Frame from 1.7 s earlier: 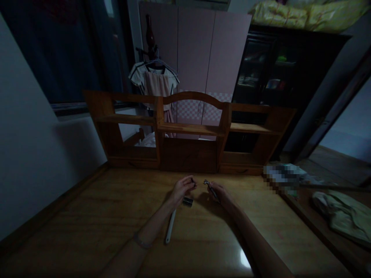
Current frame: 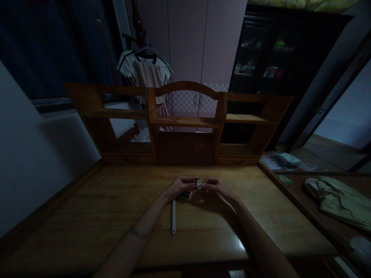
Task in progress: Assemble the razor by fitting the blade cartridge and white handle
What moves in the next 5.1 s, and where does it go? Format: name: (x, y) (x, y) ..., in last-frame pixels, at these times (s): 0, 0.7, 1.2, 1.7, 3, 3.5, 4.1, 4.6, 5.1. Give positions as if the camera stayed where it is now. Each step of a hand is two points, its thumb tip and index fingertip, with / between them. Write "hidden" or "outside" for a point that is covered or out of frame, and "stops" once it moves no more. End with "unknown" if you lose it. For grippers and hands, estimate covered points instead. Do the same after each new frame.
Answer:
silver and black razor handle: (205, 184) (205, 184) (205, 185) (210, 180) (213, 177) (212, 174) stops
small dark blade cartridge: (196, 183) (195, 183) (196, 185) (190, 175) hidden hidden hidden (189, 180) (189, 180)
long white-handled brush: (173, 214) (173, 214) (173, 214) (173, 214) (200, 175) (197, 171) (200, 172) (192, 172) (173, 203)
left hand: (195, 186)/(199, 177) (195, 186)/(198, 177) (195, 187)/(198, 178) (191, 176)/(192, 171) (197, 176)/(198, 172) (195, 178)/(196, 172) (194, 178)/(195, 172) (189, 174)/(190, 171) (171, 192)/(168, 197)
right hand: (205, 185)/(204, 188) (204, 185)/(204, 189) (204, 186)/(204, 190) (209, 177)/(208, 182) (213, 173)/(207, 174) stops

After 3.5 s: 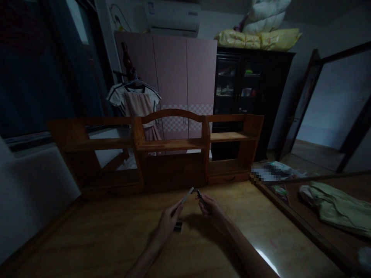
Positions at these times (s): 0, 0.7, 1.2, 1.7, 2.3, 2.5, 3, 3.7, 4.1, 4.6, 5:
silver and black razor handle: (202, 199) (201, 202) (201, 200) (201, 199) (202, 202) (203, 203) (197, 212) (194, 213) (194, 211) (197, 205) (194, 211)
small dark blade cartridge: hidden hidden (179, 210) (179, 210) (180, 211) (181, 207) (175, 203) (184, 209) (186, 212) (187, 217) (188, 223)
long white-handled brush: (183, 202) (185, 203) (178, 203) (157, 245) (152, 255) stops
left hand: (184, 207)/(185, 199) (183, 207)/(185, 198) (178, 203)/(180, 198) (159, 228)/(156, 235) (179, 211)/(180, 209) (181, 208)/(180, 208) (174, 206)/(175, 204) (183, 211)/(186, 207) (186, 214)/(190, 216) (186, 214)/(190, 218) (188, 223)/(192, 224)
right hand: (203, 195)/(198, 199) (202, 197)/(197, 200) (202, 196)/(197, 199) (202, 196)/(197, 199) (204, 196)/(198, 199) (203, 196)/(199, 202) (195, 208)/(196, 216) (193, 210)/(195, 219) (192, 210)/(196, 219) (192, 211)/(190, 209) (191, 219)/(188, 217)

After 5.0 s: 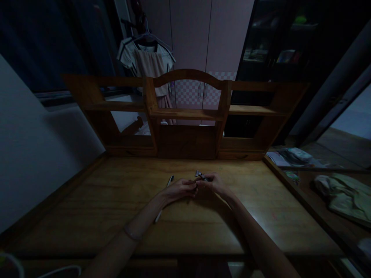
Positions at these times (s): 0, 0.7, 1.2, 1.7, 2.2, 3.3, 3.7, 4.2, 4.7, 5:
silver and black razor handle: (203, 177) (201, 179) (201, 184) (201, 183) (202, 183) (202, 183) (201, 185) (201, 186) (201, 183) (200, 180)
small dark blade cartridge: (196, 185) (191, 179) (192, 182) (192, 181) (192, 182) (193, 182) (193, 183) (194, 183) (192, 177) (191, 177)
left hand: (195, 186)/(199, 187) (190, 182)/(193, 178) (191, 184)/(193, 181) (191, 185)/(193, 181) (192, 184)/(194, 181) (191, 184)/(194, 182) (192, 185)/(194, 184) (194, 186)/(195, 185) (192, 178)/(194, 178) (191, 177)/(194, 177)
right hand: (199, 183)/(196, 181) (201, 179)/(200, 187) (200, 184)/(203, 193) (200, 184)/(203, 192) (200, 183)/(202, 191) (200, 183)/(203, 192) (200, 184)/(202, 194) (200, 186)/(200, 195) (200, 182)/(198, 186) (199, 181)/(197, 183)

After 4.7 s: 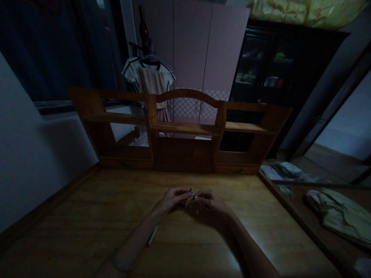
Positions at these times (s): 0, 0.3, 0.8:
silver and black razor handle: (199, 198) (198, 195) (213, 189)
small dark blade cartridge: (190, 193) (189, 193) (212, 175)
left hand: (190, 194)/(191, 193) (188, 192)/(192, 192) (164, 215)/(166, 205)
right hand: (198, 198)/(196, 202) (197, 196)/(195, 199) (213, 181)/(212, 183)

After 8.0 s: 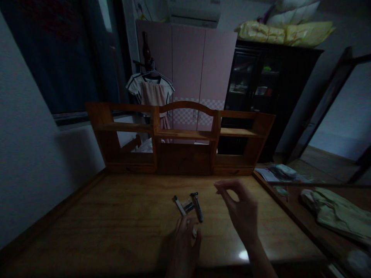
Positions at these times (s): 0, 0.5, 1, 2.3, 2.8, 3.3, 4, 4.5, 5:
silver and black razor handle: (198, 208) (198, 208) (198, 208) hidden (196, 185) (195, 185) (196, 187) stops
small dark blade cartridge: (194, 195) (194, 195) (194, 195) (186, 181) (187, 183) (187, 182) (188, 183) (189, 185) (191, 185)
long white-handled brush: (184, 214) (179, 213) (179, 218) stops
left hand: (197, 229)/(200, 225) (183, 232)/(189, 231) (188, 215)/(188, 207) (185, 177)/(188, 179) (186, 181)/(188, 181) (184, 180)/(186, 180) (187, 182)/(189, 185) (186, 181)/(189, 185) (189, 183)/(191, 185)

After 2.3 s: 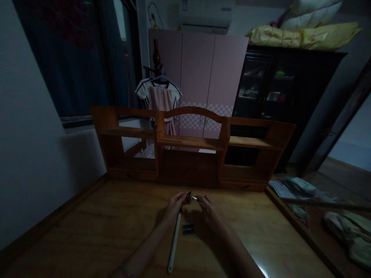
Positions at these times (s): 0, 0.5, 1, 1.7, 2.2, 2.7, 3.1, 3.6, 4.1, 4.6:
silver and black razor handle: hidden (199, 203) (199, 202) (200, 205) (200, 208) (201, 207) (201, 207) (213, 204) stops
small dark blade cartridge: (189, 196) (190, 199) (190, 197) (190, 199) (191, 202) (194, 201) (193, 202) (191, 201) (190, 218) hidden
left hand: (187, 193)/(191, 195) (188, 198)/(191, 196) (186, 196)/(189, 195) (190, 199)/(191, 201) (188, 197)/(191, 201) (192, 200)/(194, 202) (191, 200)/(194, 201) (190, 198)/(191, 200) (192, 216)/(191, 216) (190, 220)/(190, 214)

